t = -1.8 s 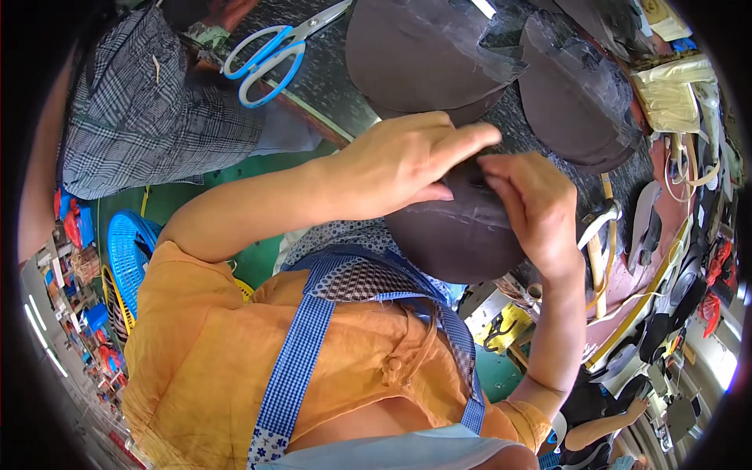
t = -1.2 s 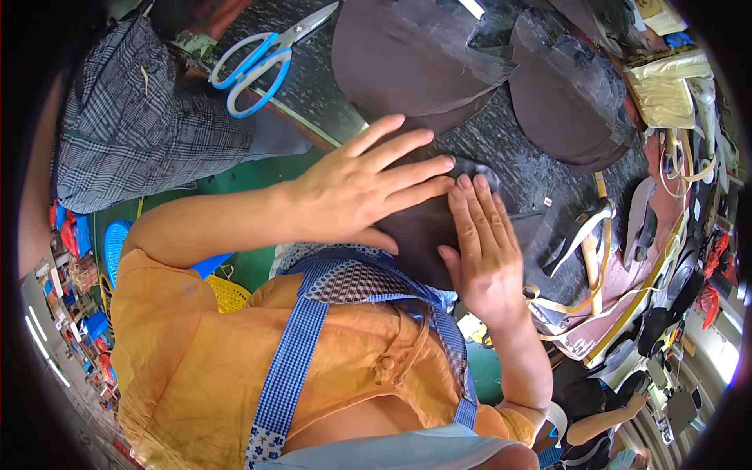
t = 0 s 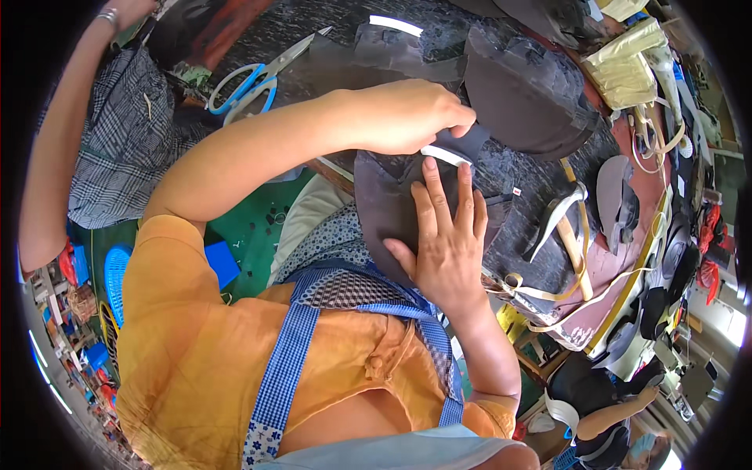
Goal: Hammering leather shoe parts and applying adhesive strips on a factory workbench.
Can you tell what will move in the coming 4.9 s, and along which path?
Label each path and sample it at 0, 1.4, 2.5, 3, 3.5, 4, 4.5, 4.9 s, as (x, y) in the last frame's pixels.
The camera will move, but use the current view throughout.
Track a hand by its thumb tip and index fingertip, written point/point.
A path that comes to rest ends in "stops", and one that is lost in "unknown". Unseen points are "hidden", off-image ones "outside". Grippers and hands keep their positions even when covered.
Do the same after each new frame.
dark brown leather shoe piece: (417, 209) (423, 221) (618, 204) (618, 204) (618, 204) (618, 204) (618, 204) hidden
dark brown leather shoe piece: (378, 63) (378, 63) (410, 188) (412, 202) (418, 203) (420, 205) (416, 197) (615, 197)
left hand: (429, 140)/(446, 134) (384, 207)/(412, 173) (428, 128)/(435, 126) (408, 149)/(436, 118) (405, 166)/(433, 139) (392, 190)/(418, 148) (425, 116)/(435, 96) (521, 59)/(524, 46)
right hand: (389, 238)/(418, 185) (412, 242)/(438, 170) (407, 220)/(425, 166) (426, 193)/(440, 152) (453, 178)/(449, 153) (450, 205)/(461, 161) (449, 167)/(468, 142) (612, 203)/(634, 193)

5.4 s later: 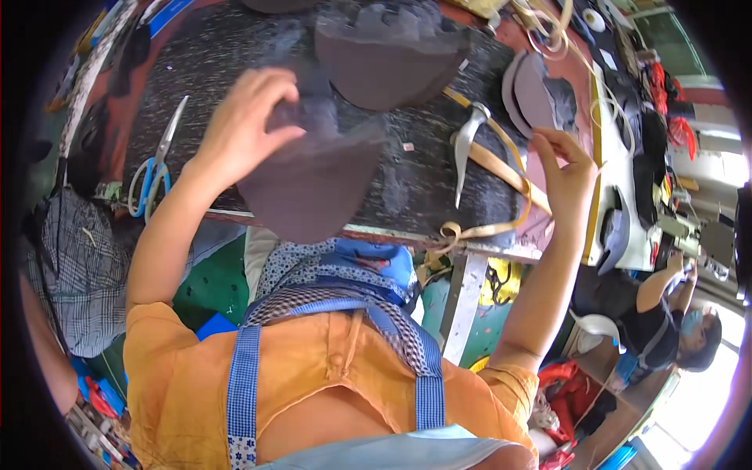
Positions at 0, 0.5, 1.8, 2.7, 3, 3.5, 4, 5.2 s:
dark brown leather shoe piece: (311, 170) (279, 154) (279, 154) (279, 154) (279, 154) (304, 216) (288, 202) (198, 124)
long white adhesive strip with tan backing: (524, 200) (552, 273) (524, 221) (465, 204) (464, 202) (450, 168) (396, 148) (498, 114)
left hand: (294, 125)/(285, 96) (431, 195)/(460, 162) (427, 210)/(431, 198) (358, 215)/(364, 187) (347, 225)/(337, 203) (302, 150)/(304, 123) (290, 142)/(285, 137) (392, 22)/outside
right hand: (543, 140)/(542, 133) (580, 252)/(574, 240) (438, 213)/(438, 201) (373, 207)/(367, 194) (373, 199)/(374, 198) (333, 141)/(337, 142) (360, 138)/(381, 121) (479, 98)/(482, 95)

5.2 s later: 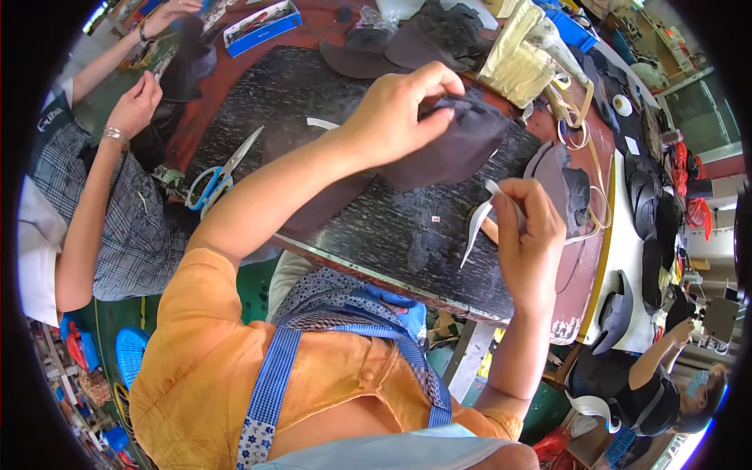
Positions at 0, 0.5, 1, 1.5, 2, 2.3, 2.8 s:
dark brown leather shoe piece: (449, 143) (435, 211) (436, 230) (322, 147) stops
dark brown leather shoe piece: hidden (457, 119) (457, 119) (457, 119) (461, 168) (478, 194) (475, 208)
long white adhesive strip with tan backing: (511, 206) (509, 200) (499, 188) (525, 219) (526, 188) (520, 188) (517, 174)
left hand: (448, 117)/(455, 97) (462, 165)/(457, 153) (438, 182)/(426, 176) (387, 114)/(393, 82) (467, 128)/(474, 109) (481, 164)/(483, 146) (455, 149)/(450, 140)
right hand: (499, 191)/(502, 189) (496, 178)/(506, 175) (492, 188)/(518, 181) (495, 201)/(500, 213) (504, 164)/(505, 164) (502, 165)/(506, 166) (514, 178)/(537, 180)

